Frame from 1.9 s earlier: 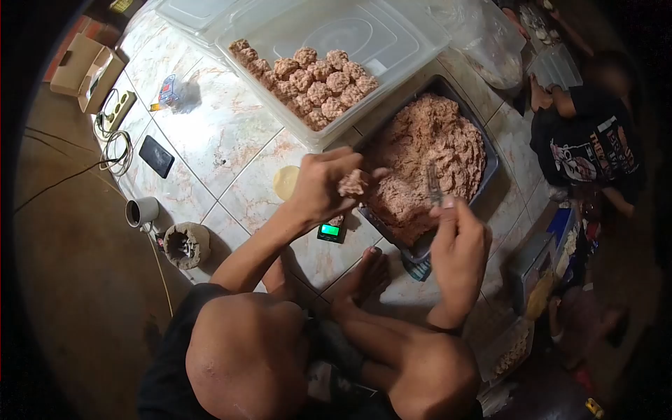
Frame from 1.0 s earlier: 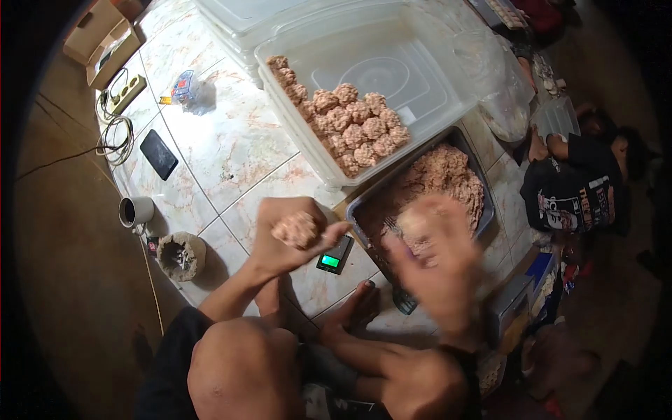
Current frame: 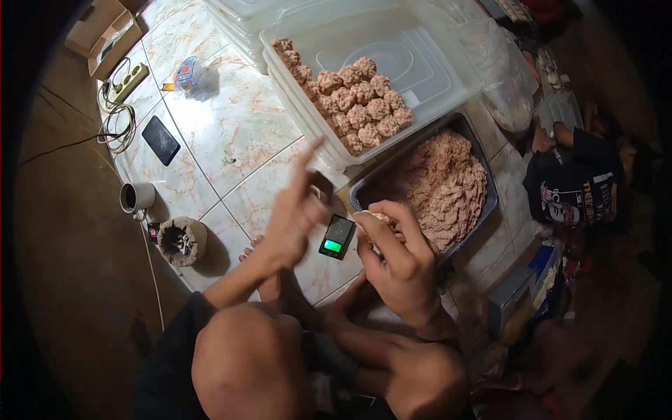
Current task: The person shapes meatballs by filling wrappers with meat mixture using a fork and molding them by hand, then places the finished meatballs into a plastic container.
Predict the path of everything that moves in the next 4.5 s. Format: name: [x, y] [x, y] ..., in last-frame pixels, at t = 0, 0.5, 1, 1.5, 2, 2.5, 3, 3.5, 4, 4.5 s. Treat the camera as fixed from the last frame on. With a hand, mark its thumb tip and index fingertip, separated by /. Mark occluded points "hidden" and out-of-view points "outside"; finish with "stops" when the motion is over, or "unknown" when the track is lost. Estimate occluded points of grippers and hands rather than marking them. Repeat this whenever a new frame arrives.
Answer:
blue-handled metal fork: [408, 231] [408, 231] [408, 231] [408, 231] [408, 231] [408, 231] [416, 221] [380, 223] [391, 227] [407, 233]
wrapped pink meatball: [378, 220] [340, 234] [341, 235] [332, 156] [322, 53] [318, 63] stops
round wrapper with meat filling: hidden [308, 192] [296, 169] [305, 197] [307, 197] [302, 198] [349, 211] [348, 206] [342, 209] [376, 209]
left hand: [331, 202]/[321, 150] [316, 212]/[313, 200] [291, 168]/[291, 169] [304, 182]/[313, 176] [304, 182]/[315, 177] [301, 178]/[314, 177] [358, 197]/[364, 196] [358, 191]/[363, 191] [347, 191]/[354, 190] [369, 181]/[388, 191]
right hand: [365, 240]/[361, 208] [337, 252]/[342, 226] [355, 269]/[355, 255] [337, 243]/[334, 239] [294, 22]/[328, 51] [440, 112]/[446, 105] [421, 247]/[422, 235] [395, 235]/[392, 231] [407, 209]/[404, 214] [417, 245]/[419, 236]

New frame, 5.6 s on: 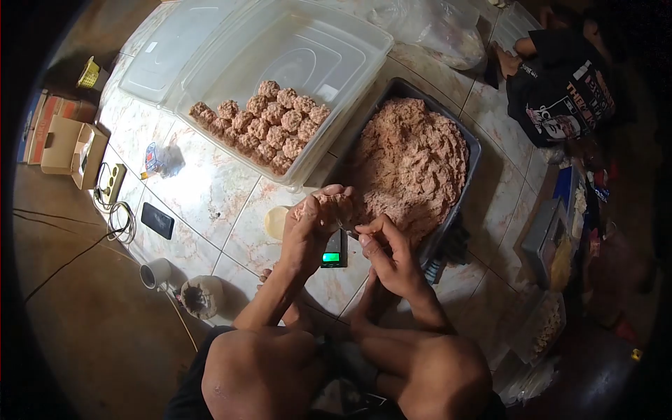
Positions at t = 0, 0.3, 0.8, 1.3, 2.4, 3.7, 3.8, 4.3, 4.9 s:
blue-handled metal fork: [350, 231] [355, 231] [371, 222] [357, 227] [365, 197] [383, 210] [385, 211] [400, 221] [385, 264]
round wrapper with meat filling: [321, 208] [319, 208] [323, 205] [314, 205] [354, 225] [323, 188] [334, 195] [324, 205] [338, 226]
left hand: [312, 195]/[335, 185] [329, 199]/[335, 187] [293, 184]/[340, 189] [275, 187]/[327, 187] [334, 205]/[349, 193] [373, 218]/[333, 169] [369, 225]/[336, 177] [358, 216]/[340, 195] [371, 234]/[345, 208]
right hand: [363, 238]/[363, 234] [369, 232]/[369, 227] [385, 236]/[386, 234] [368, 238]/[367, 235] [364, 218]/[367, 211] [382, 234]/[378, 228] [393, 228]/[389, 215] [397, 234]/[391, 230] [371, 244]/[367, 245]

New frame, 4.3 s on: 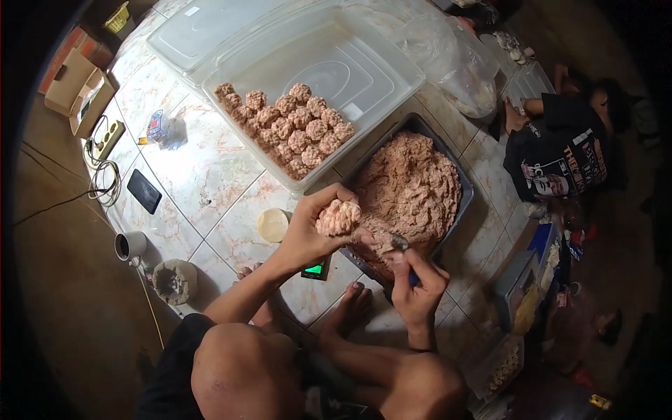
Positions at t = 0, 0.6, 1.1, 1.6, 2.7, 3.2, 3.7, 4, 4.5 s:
blue-handled metal fork: [401, 247] [385, 284] [398, 243] [380, 250] [396, 254] [426, 248] [384, 264] [433, 245] [395, 256]
round wrapper with meat filling: [338, 218] [346, 241] [352, 211] [356, 226] [343, 228] [329, 210] [354, 237] [365, 251] [349, 239]
left hand: [369, 236]/[355, 213] [374, 254]/[355, 226] [378, 237]/[353, 224] [355, 240]/[350, 226] [351, 233]/[346, 224] [359, 220]/[349, 216] [366, 248]/[362, 238] [372, 265]/[365, 250] [359, 260]/[351, 241]
right hand: [397, 258]/[391, 254] [373, 263]/[370, 264] [400, 254]/[398, 253] [386, 252]/[390, 259] [396, 257]/[404, 256] [430, 246]/[435, 249] [395, 259]/[404, 262] [436, 247]/[442, 255] [399, 253]/[406, 258]

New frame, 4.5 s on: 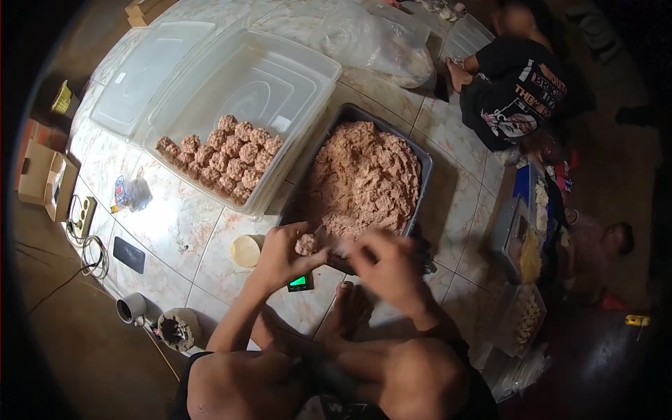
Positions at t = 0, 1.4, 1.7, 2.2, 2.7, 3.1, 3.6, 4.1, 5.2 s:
blue-handled metal fork: [349, 249] [336, 250] [336, 250] [336, 250] [332, 241] [328, 225] [338, 217] [323, 222] [322, 237]
round wrapper with meat filling: [307, 245] [228, 251] [245, 254] [233, 257] [232, 263] [208, 257] [218, 249] [230, 251] [295, 264]
left hand: [323, 261]/[310, 245] [264, 232]/[252, 252] [280, 251]/[263, 244] [268, 243]/[248, 247] [269, 248]/[254, 251] [246, 239]/[231, 254] [258, 240]/[245, 243] [268, 241]/[253, 246] [299, 274]/[294, 251]
right hand: [354, 244]/[363, 247] [375, 376]/[371, 370] [373, 375]/[369, 369] [351, 365]/[347, 361] [345, 243]/[349, 240] [347, 225]/[349, 226] [330, 218]/[333, 218] [299, 230]/[307, 227] [325, 236]/[333, 238]

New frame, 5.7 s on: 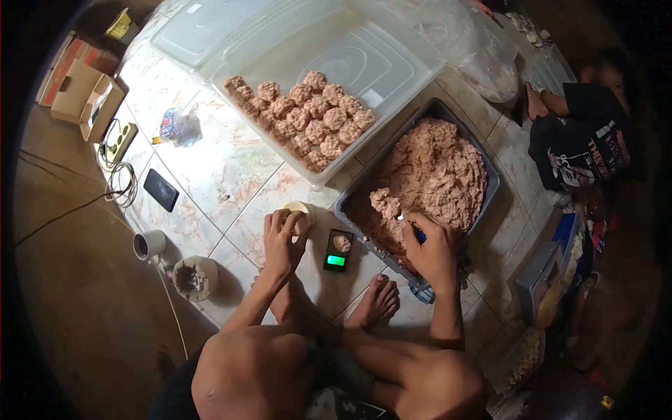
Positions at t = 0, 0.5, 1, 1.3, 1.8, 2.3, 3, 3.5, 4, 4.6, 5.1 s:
blue-handled metal fork: [405, 222] [395, 245] [397, 231] [422, 242] [363, 248] [360, 237] [428, 217] [407, 240] [409, 249] [417, 239] [440, 240]
round wrapper with meat filling: [295, 216] [316, 210] [317, 211] [337, 229] [327, 216] [337, 224] [359, 223] [356, 226] [347, 228] [362, 206] [355, 214]
left hand: [306, 227]/[301, 216] [289, 193]/[313, 192] [329, 208]/[327, 203] [308, 195]/[344, 202] [300, 191]/[338, 198] [311, 193]/[362, 201] [374, 236]/[371, 215] [374, 233]/[364, 213] [382, 251]/[367, 214] [397, 230]/[372, 213] [383, 236]/[370, 210]
right hand: [406, 223]/[408, 217] [392, 249]/[393, 232] [397, 241]/[399, 239] [412, 240]/[415, 237] [368, 253]/[373, 252] [372, 244]/[376, 240] [414, 218]/[416, 213] [404, 248]/[403, 242] [409, 258]/[408, 258] [414, 243]/[414, 246] [434, 243]/[437, 247]

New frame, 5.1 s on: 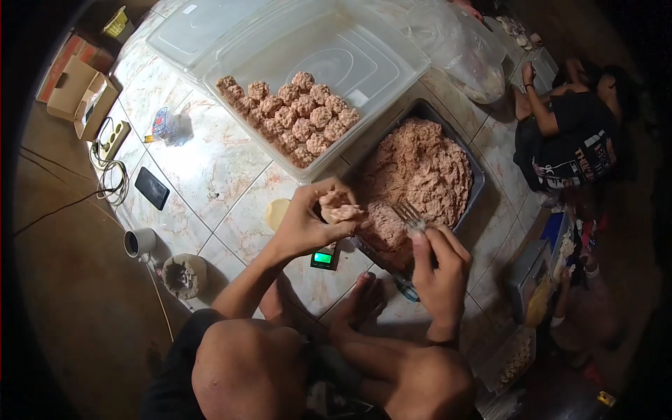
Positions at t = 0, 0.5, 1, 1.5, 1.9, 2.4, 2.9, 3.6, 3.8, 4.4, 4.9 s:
blue-handled metal fork: [418, 226] [390, 241] [381, 238] [389, 237] [405, 227] [433, 223] [380, 245] [391, 248] [394, 247] [373, 246] [384, 249]
round wrapper with meat filling: [338, 207] [354, 221] [350, 218] [350, 223] [343, 218] [353, 216] [349, 226] [345, 221] [343, 222] [358, 231] [339, 224]
left hand: [366, 228]/[354, 203] [353, 237]/[344, 218] [357, 234]/[350, 224] [355, 227]/[347, 210] [368, 228]/[360, 212] [370, 239]/[360, 227] [358, 238]/[348, 226] [371, 236]/[358, 228] [359, 235]/[348, 223] [356, 242]/[356, 219] [361, 200]/[354, 186]
right hand: [416, 234]/[420, 239] [388, 244]/[397, 254] [386, 243]/[394, 252] [396, 239]/[398, 249] [410, 231]/[408, 233] [437, 228]/[437, 238] [391, 244]/[394, 255] [400, 248]/[405, 249] [397, 250]/[401, 247] [379, 249]/[387, 250] [394, 247]/[396, 247]

